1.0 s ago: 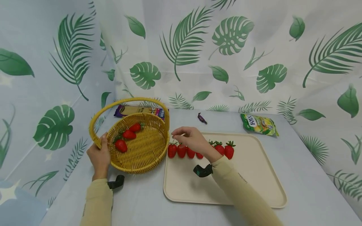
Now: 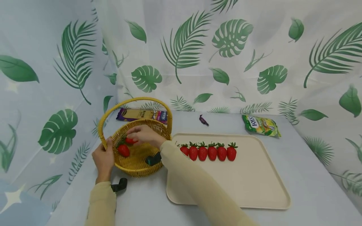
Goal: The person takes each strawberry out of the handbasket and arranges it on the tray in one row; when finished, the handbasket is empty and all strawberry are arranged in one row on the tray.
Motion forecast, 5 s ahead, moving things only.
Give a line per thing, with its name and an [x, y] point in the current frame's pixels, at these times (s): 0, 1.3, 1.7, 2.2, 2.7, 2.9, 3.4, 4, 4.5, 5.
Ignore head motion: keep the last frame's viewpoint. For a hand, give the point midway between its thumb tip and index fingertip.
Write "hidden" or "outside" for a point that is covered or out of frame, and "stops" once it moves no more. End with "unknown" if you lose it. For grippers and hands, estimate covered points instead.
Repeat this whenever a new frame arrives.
red strawberry: [124, 151] [124, 151] [122, 160] [127, 165] [130, 165] [130, 164] [138, 157] [158, 151] [181, 150] [208, 149]
right hand: [134, 135] [130, 146] [129, 155] [131, 164] [132, 166] [132, 163] [140, 154] [161, 149] [184, 148] [212, 147]

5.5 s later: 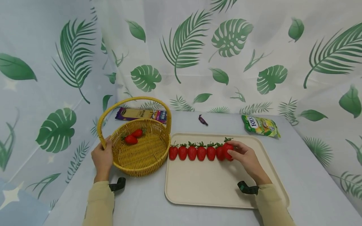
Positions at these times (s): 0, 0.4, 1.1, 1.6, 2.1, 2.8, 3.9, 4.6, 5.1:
red strawberry: [228, 150] [240, 149] [245, 154] [242, 153] stops
right hand: [233, 146] [245, 145] [251, 147] [248, 149] [247, 149] [250, 148] [210, 133] [158, 138] [143, 134]

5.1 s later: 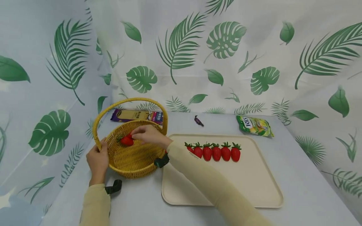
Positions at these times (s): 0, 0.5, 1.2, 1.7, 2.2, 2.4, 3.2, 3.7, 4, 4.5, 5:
red strawberry: [127, 141] [127, 141] [127, 141] [125, 141] [120, 144] [119, 144] [118, 152] [124, 147] [130, 144] [149, 143] [170, 141]
right hand: [139, 135] [135, 132] [134, 135] [130, 141] [127, 144] [126, 144] [122, 148] [127, 142] [135, 139] [152, 138] [174, 138]

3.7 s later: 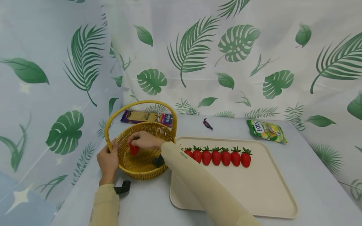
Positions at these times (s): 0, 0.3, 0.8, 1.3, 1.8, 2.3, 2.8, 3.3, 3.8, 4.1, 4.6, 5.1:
red strawberry: [134, 148] [140, 145] [159, 145] [179, 144] [203, 148] [223, 148] [241, 150] [257, 152] [261, 159] [259, 160] [258, 160] [255, 159]
right hand: [137, 143] [144, 140] [162, 140] [184, 141] [208, 144] [229, 144] [246, 146] [264, 145] [267, 153] [265, 154] [265, 155] [262, 154]

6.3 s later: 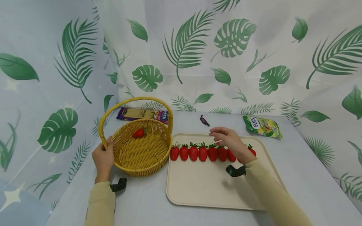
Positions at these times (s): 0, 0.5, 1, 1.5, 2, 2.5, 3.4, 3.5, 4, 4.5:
red strawberry: [139, 134] [139, 134] [139, 134] [139, 134] [137, 134] [136, 135] [132, 139] [131, 141] [126, 154] [126, 157]
right hand: [217, 132] [174, 138] [148, 142] [141, 134] [138, 134] [143, 130] [139, 139] [137, 140] [133, 153] [132, 156]

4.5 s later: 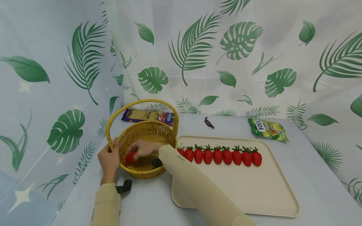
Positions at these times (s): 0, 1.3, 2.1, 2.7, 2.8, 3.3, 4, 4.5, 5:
red strawberry: [131, 158] [156, 145] [196, 147] [232, 148] [238, 147] [265, 147] [271, 156] [268, 159] [267, 157]
right hand: [137, 158] [163, 139] [202, 143] [240, 141] [245, 142] [271, 140] [277, 150] [276, 154] [275, 153]

